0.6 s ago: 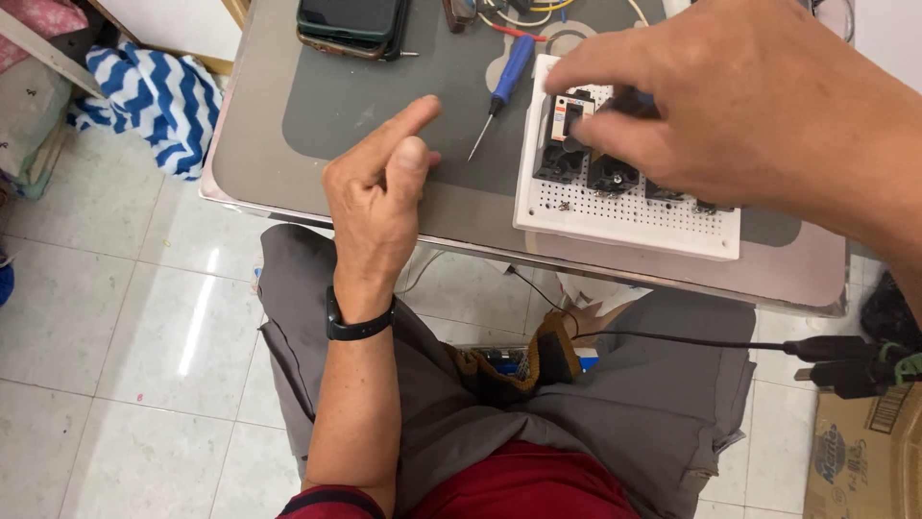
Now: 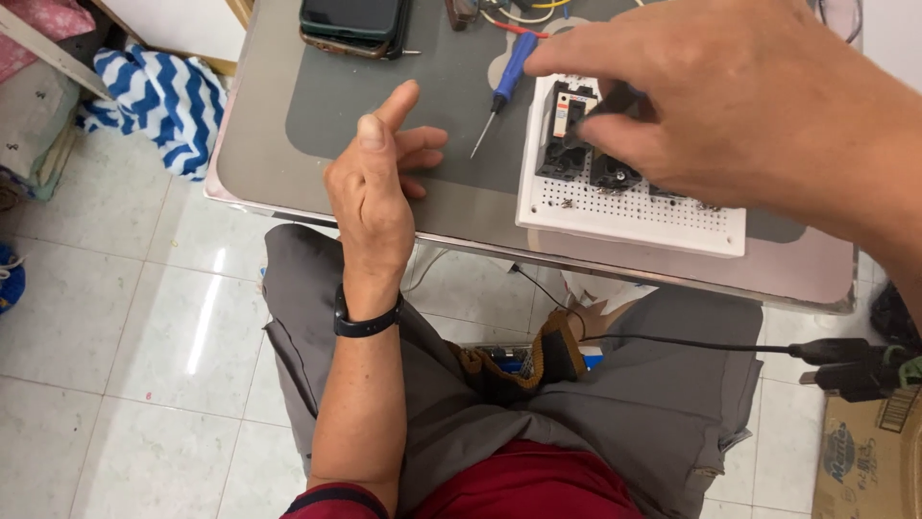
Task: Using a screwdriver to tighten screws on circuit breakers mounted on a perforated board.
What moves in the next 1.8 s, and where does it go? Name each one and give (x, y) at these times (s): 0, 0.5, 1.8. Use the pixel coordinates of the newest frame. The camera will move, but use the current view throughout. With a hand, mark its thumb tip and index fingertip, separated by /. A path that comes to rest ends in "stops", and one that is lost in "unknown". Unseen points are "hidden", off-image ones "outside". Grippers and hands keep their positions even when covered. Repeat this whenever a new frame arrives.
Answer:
left hand: (366, 128)/(413, 89) (462, 140)/(480, 143) (437, 140)/(454, 114)
right hand: (586, 114)/(526, 64) (597, 125)/(551, 70) (596, 113)/(586, 98)

